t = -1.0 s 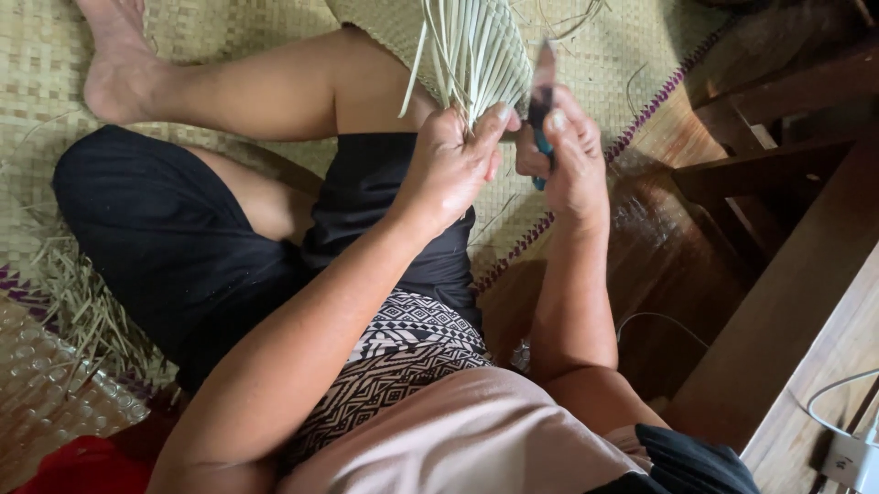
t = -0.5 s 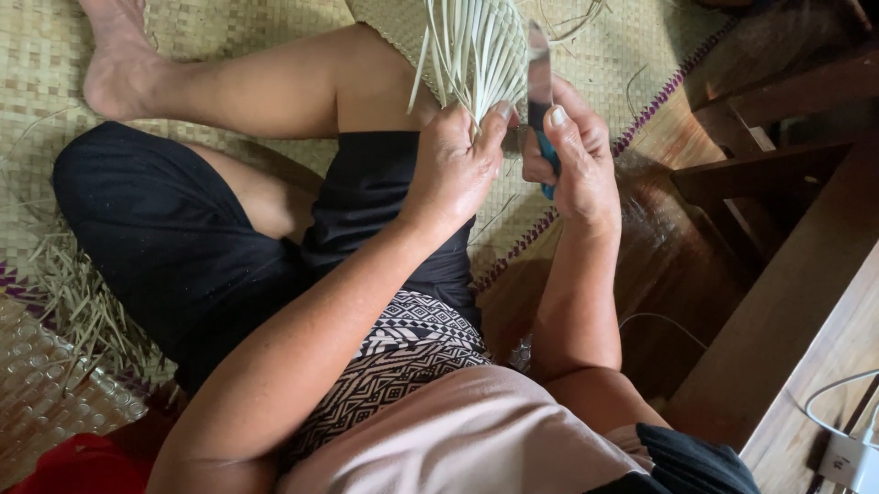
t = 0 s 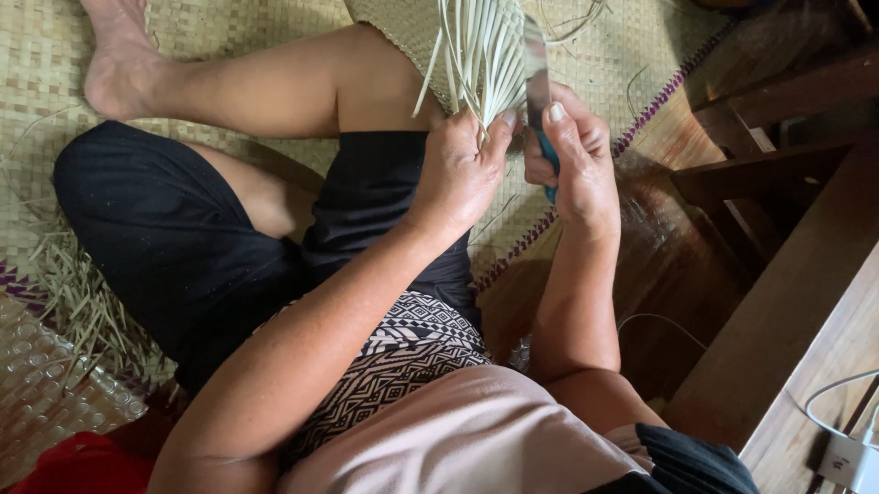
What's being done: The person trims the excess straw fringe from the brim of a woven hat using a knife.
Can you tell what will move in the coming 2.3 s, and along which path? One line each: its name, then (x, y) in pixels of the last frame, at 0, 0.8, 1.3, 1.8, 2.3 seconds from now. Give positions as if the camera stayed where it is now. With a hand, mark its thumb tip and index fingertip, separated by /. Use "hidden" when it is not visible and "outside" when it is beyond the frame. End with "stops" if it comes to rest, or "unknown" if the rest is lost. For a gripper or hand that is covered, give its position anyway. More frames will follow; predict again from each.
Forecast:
knife with blue handle: (540, 107) (532, 105) (577, 103) (572, 129) (571, 121)
woven straw hat: (442, 41) (442, 35) (477, 20) (459, 8) (467, 15)
bunch of straw fringe strands: (492, 110) (467, 203) (86, 289) hidden hidden
left hand: (509, 121)/(511, 130) (510, 148)/(521, 175) (82, 300)/(94, 289) (482, 105)/(484, 101) (562, 110)/(544, 135)
right hand: (552, 110)/(526, 79) (537, 117)/(524, 84) (588, 115)/(554, 101) (593, 136)/(554, 112) (593, 128)/(557, 103)

